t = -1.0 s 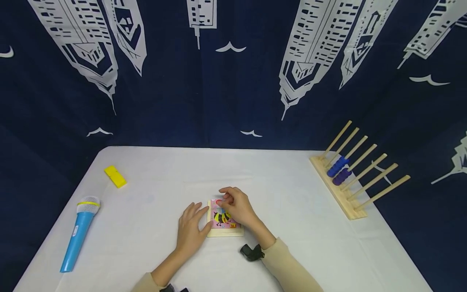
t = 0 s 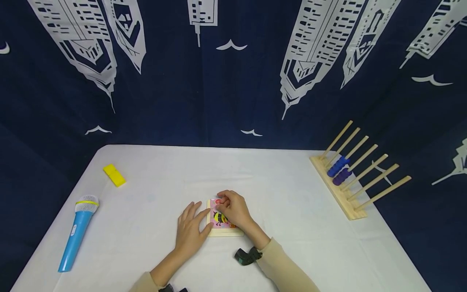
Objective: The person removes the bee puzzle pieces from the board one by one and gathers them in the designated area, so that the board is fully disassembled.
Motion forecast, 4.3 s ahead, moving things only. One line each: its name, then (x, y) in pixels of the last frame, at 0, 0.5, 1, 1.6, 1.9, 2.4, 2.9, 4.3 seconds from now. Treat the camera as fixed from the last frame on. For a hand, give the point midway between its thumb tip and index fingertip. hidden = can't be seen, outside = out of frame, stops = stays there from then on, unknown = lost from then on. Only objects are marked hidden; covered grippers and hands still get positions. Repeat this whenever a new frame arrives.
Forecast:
pink corner puzzle piece: (215, 203) (214, 203) (215, 203) (214, 202) (215, 204) (234, 192) (256, 183) (255, 186)
right hand: (222, 202) (221, 203) (221, 203) (222, 203) (223, 202) (242, 188) (263, 180) (232, 196)

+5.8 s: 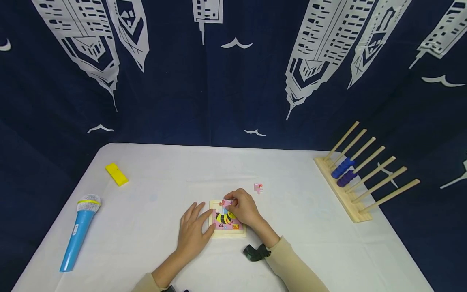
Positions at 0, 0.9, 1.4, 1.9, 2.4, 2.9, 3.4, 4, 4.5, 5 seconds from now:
pink and red edge puzzle piece: (227, 203) (227, 202) (227, 202) (262, 182) (270, 186) stops
right hand: (231, 203) (231, 203) (233, 202) (266, 180) (276, 183) (276, 183) (275, 179) (244, 196) (241, 201) (240, 202)

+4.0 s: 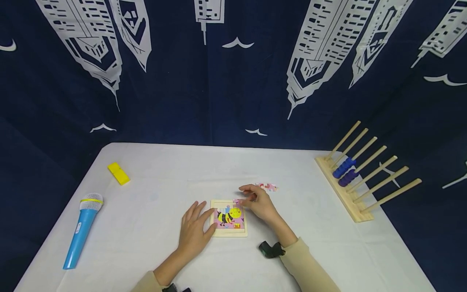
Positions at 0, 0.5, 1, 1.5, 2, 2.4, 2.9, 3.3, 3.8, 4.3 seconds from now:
pink corner puzzle piece with yellow tab: (238, 204) (238, 203) (238, 202) (239, 203) (239, 202) (238, 203) (263, 194) (286, 186) (283, 188) hidden
right hand: (245, 196) (242, 200) (242, 201) (242, 203) (243, 203) (244, 203) (270, 190) (292, 183) (290, 184) (282, 184)

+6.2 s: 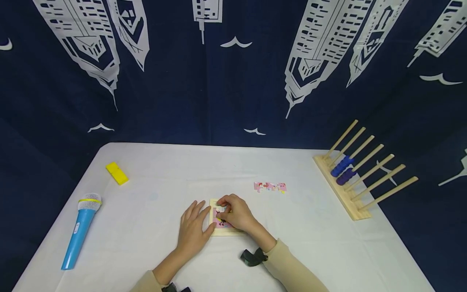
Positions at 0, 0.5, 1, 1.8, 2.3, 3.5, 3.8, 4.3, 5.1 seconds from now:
bee tail puzzle piece: (217, 211) (219, 210) (219, 211) (217, 213) (218, 212) (261, 198) stops
right hand: (222, 211) (223, 212) (223, 213) (224, 211) (225, 210) (269, 194) (270, 194) (264, 192) (236, 207)

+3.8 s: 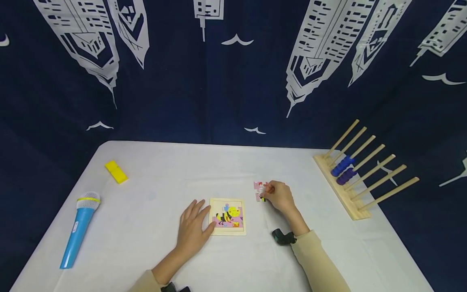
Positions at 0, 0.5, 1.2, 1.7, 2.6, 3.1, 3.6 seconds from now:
right hand: (270, 193) (265, 191) (236, 206) (229, 209) (231, 210) (231, 210) (232, 205)

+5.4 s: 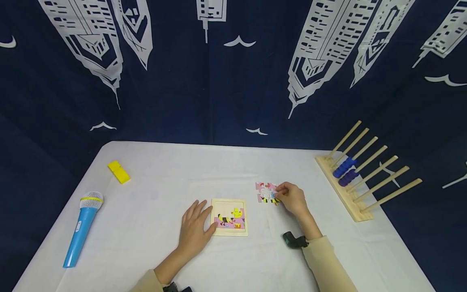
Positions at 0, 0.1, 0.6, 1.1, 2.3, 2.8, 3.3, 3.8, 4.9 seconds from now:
yellow bee face puzzle piece: (238, 213) (238, 213) (238, 213) (238, 213) (238, 212) (238, 212) (238, 212) (237, 212) (286, 192)
right hand: (282, 192) (283, 192) (280, 188) (259, 197) (242, 211) (242, 212) (242, 212) (243, 210) (292, 188)

